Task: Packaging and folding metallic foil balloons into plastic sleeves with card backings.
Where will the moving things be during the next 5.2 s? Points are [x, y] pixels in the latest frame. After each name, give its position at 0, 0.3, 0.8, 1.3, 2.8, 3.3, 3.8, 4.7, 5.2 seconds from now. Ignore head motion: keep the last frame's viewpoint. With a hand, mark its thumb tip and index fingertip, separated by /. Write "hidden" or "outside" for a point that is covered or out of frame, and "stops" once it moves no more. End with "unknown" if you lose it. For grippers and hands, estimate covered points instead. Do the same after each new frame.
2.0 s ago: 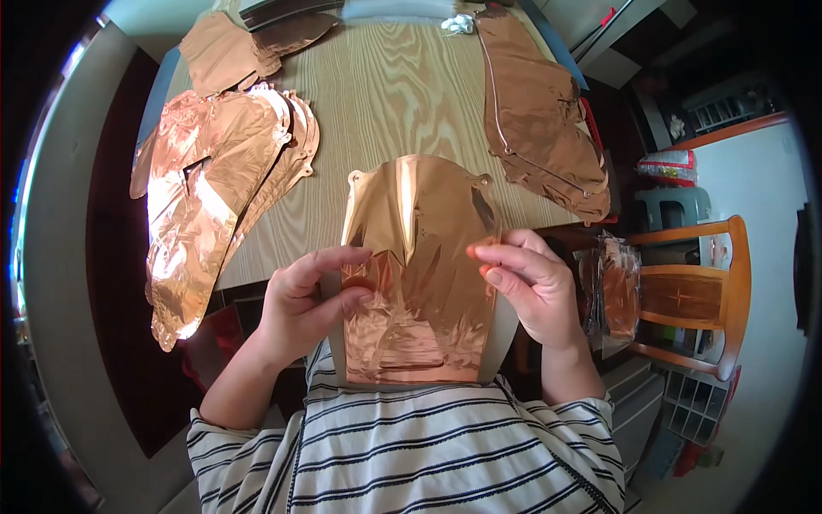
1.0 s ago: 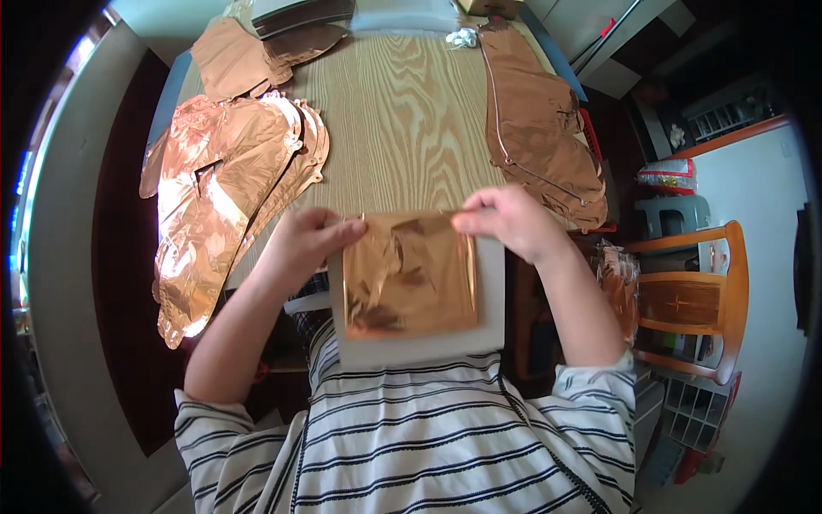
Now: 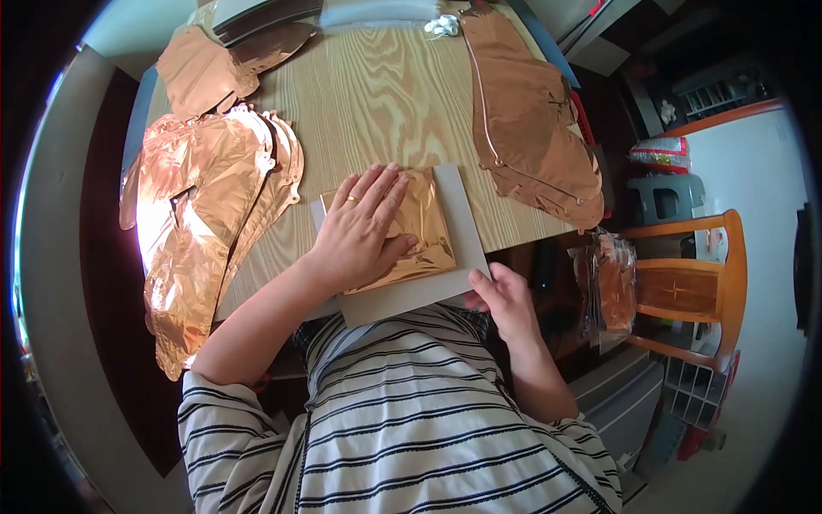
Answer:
rose-gold foil balloon: [401, 231] [396, 244] [383, 238] [392, 237] [375, 206] [372, 194] [370, 191] [366, 197] [376, 198]
white card backing: [417, 288] [420, 293] [412, 296] [416, 293] [390, 259] stops
left hand: [409, 238]/[403, 178] [397, 211]/[399, 176] [384, 172]/[380, 169] [393, 163]/[389, 153] [398, 212]/[378, 153] [378, 208]/[352, 158] [375, 207]/[349, 158] [351, 151]/[336, 144] [345, 156]/[337, 162]
right hand: [470, 272]/[468, 278] [462, 267]/[453, 265] [462, 265]/[450, 265] [464, 262]/[453, 262] [366, 188]/[374, 144] [380, 190]/[396, 141] unknown

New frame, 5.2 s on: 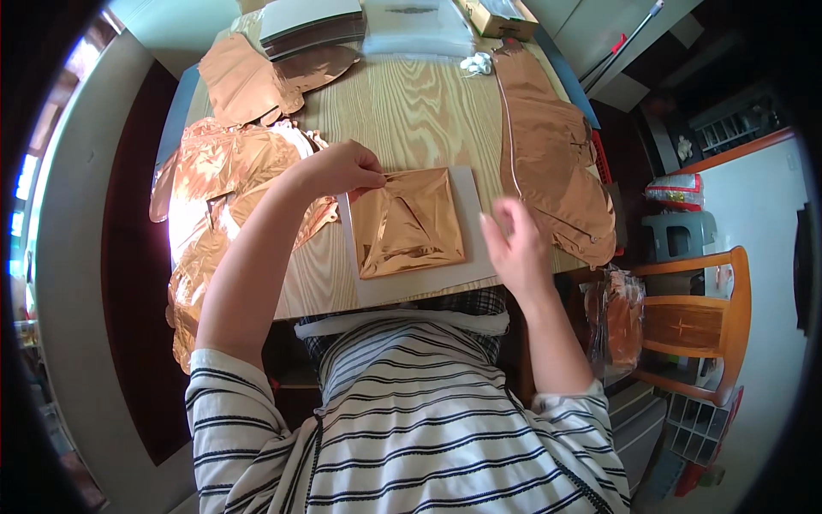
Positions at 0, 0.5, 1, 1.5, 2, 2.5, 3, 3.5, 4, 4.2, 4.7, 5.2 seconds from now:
rose-gold foil balloon: [406, 224] [412, 242] [415, 240] [400, 262] [418, 222] [411, 208] [412, 197] [426, 205] [428, 211] [417, 212] [431, 205] [427, 207]
white card backing: [421, 280] [431, 306] [494, 271] [577, 173] [414, 220] [414, 220] [411, 203] [429, 210] [423, 206] stops
left hand: [380, 182]/[372, 186] [390, 198]/[382, 202] [385, 192]/[379, 204] [376, 201]/[373, 214] [392, 180]/[379, 187] [399, 162]/[385, 168] [397, 147]/[392, 129] [392, 168]/[383, 159] [421, 228]/[405, 178] [423, 226]/[407, 177] [428, 232]/[413, 181] unknown
right hand: [481, 218]/[497, 205] [492, 292]/[485, 299] [542, 297]/[531, 292] [618, 245]/[610, 237] [506, 217]/[512, 220] [446, 162]/[446, 152] [463, 165]/[463, 165] [464, 161]/[466, 151] [456, 170]/[458, 143] [430, 201]/[426, 168] [475, 155]/[466, 130] [456, 185]/[449, 154]

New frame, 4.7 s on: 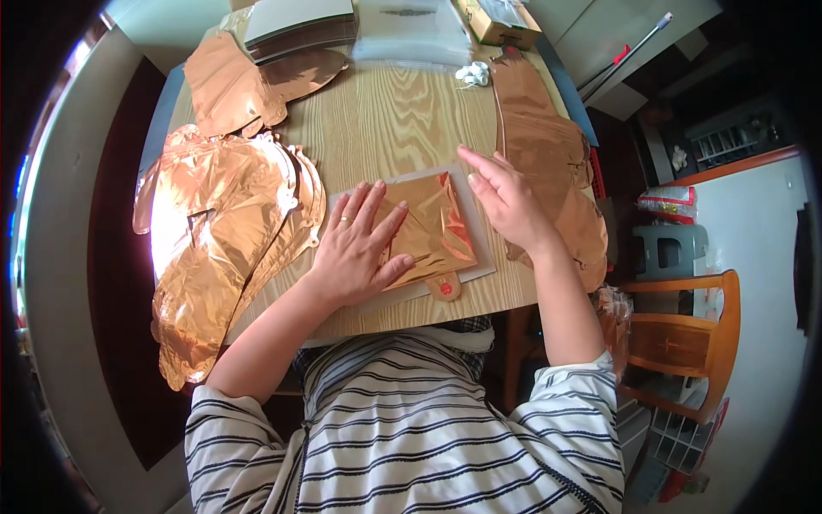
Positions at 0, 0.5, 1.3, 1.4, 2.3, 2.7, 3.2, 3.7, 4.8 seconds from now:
rose-gold foil balloon: [416, 230] [412, 232] [406, 235] [404, 233] [411, 249] stops
right hand: [465, 180]/[457, 151] [444, 209]/[438, 175] [432, 211]/[429, 180] [433, 211]/[428, 180] [442, 185]/[437, 173] [468, 95]/[470, 88] [476, 111]/[473, 109] [465, 108]/[475, 113] [456, 82]/[465, 85]

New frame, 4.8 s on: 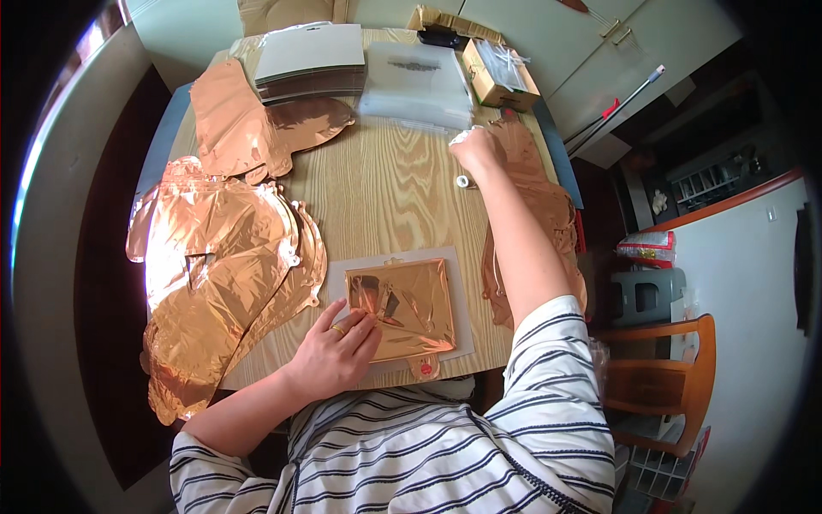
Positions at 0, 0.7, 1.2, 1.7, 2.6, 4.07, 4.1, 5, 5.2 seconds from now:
rose-gold foil balloon: [402, 310] [402, 309] [402, 310] [402, 310] [406, 297] [409, 307] [410, 307] [406, 322] [402, 328]
white card backing: [401, 311] [401, 311] [401, 311] [401, 311] [401, 311] [401, 311] [401, 311] [387, 325] [385, 329]
white ribbon coil: [462, 181] [434, 173] [430, 179] [464, 187] stops
left hand: [366, 349]/[375, 331] [366, 347]/[376, 330] [366, 349]/[377, 330] [366, 346]/[377, 330] [358, 291]/[369, 278] [377, 336]/[386, 322] [378, 338]/[386, 322] [375, 291]/[366, 249] [363, 285]/[364, 243]
right hand: [455, 144]/[463, 147] [440, 166]/[436, 151] [433, 180]/[437, 179] [417, 163]/[428, 166] [430, 315]/[431, 286] [478, 292]/[485, 272] [477, 293]/[481, 270] [412, 296]/[431, 258] [410, 307]/[430, 268]

